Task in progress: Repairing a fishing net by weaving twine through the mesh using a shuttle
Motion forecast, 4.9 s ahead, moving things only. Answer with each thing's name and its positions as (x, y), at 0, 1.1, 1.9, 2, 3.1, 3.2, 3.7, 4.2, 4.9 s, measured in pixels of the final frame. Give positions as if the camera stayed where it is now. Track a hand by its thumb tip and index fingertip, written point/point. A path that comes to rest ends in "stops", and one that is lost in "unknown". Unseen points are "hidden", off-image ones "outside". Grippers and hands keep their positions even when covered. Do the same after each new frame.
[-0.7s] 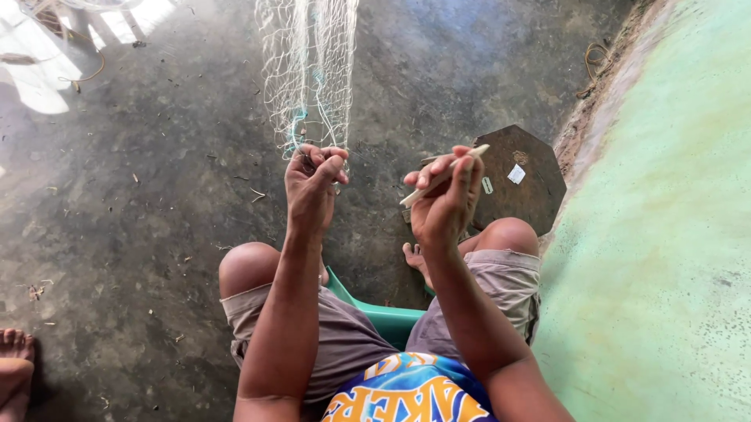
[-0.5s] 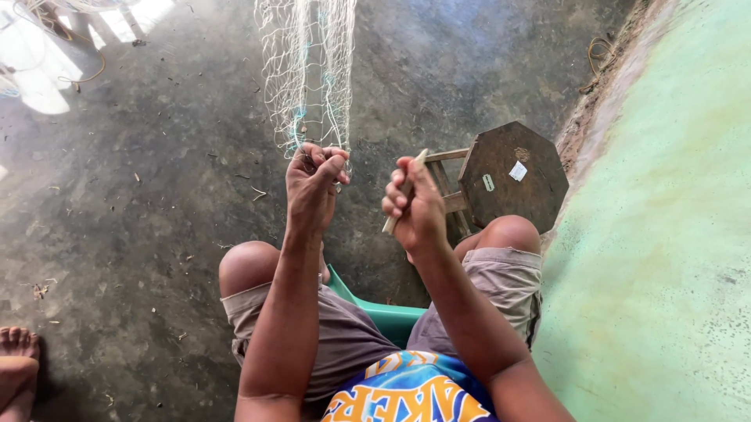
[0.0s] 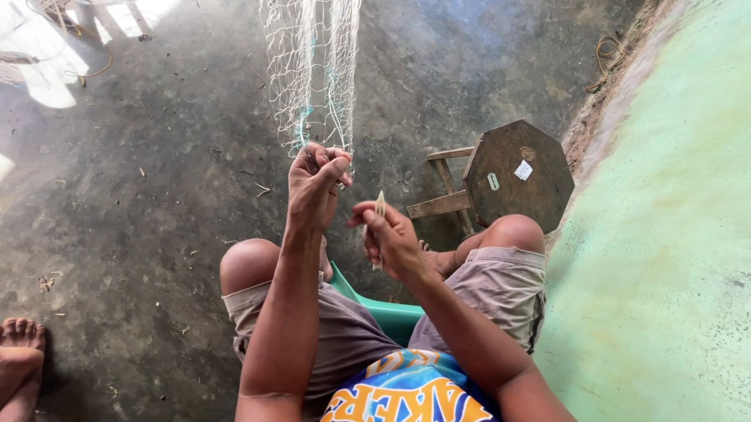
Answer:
cream plastic netting shuttle: (378, 229) (375, 263) (414, 226) (418, 223) (416, 215) (414, 213) (400, 185) (328, 129) (331, 170)
white mesh fishing net: (311, 74) (309, 81) (305, 70) (296, 68) (290, 71) (290, 70) (284, 70) (285, 67) (299, 66)
left hand: (345, 160)/(323, 163) (347, 149)/(322, 159) (322, 155)/(308, 160) (315, 148)/(300, 155) (298, 167)/(291, 174) (294, 166)/(288, 172) (285, 159)/(284, 166) (289, 162)/(283, 169) (303, 158)/(297, 163)
right hand: (369, 211)/(357, 208) (354, 261)/(348, 265) (393, 225)/(383, 227) (398, 219)/(387, 220) (396, 210)/(388, 208) (396, 211)/(390, 204) (394, 191)/(377, 170) (323, 131)/(334, 118) (323, 177)/(336, 158)

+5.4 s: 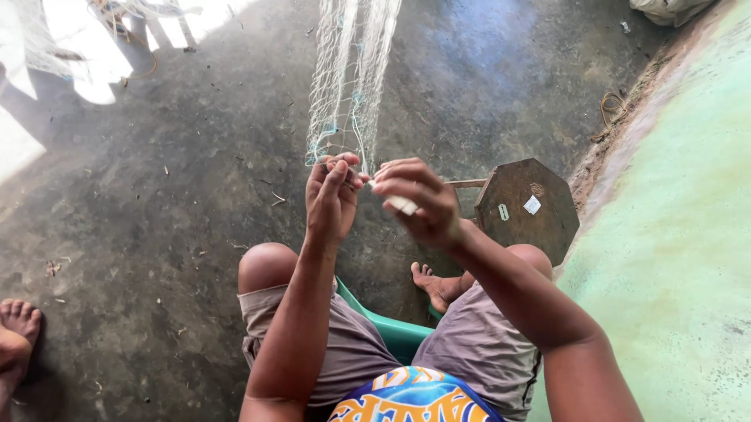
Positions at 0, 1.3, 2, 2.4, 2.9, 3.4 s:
cream plastic netting shuttle: (395, 199) (408, 81) (399, 82) (407, 84) (409, 88) (415, 77)
white mesh fishing net: (351, 80) (341, 88) (337, 89) (321, 83) (314, 81) (329, 87)
left hand: (341, 163)/(336, 168) (350, 168)/(335, 167) (358, 168)/(338, 169) (333, 157)/(314, 160) (329, 153)/(307, 158) (342, 164)/(325, 167)
right hand: (383, 207)/(375, 190) (403, 65)/(381, 69) (391, 70)/(369, 76) (403, 68)/(376, 79) (403, 72)/(384, 85) (409, 51)/(386, 62)

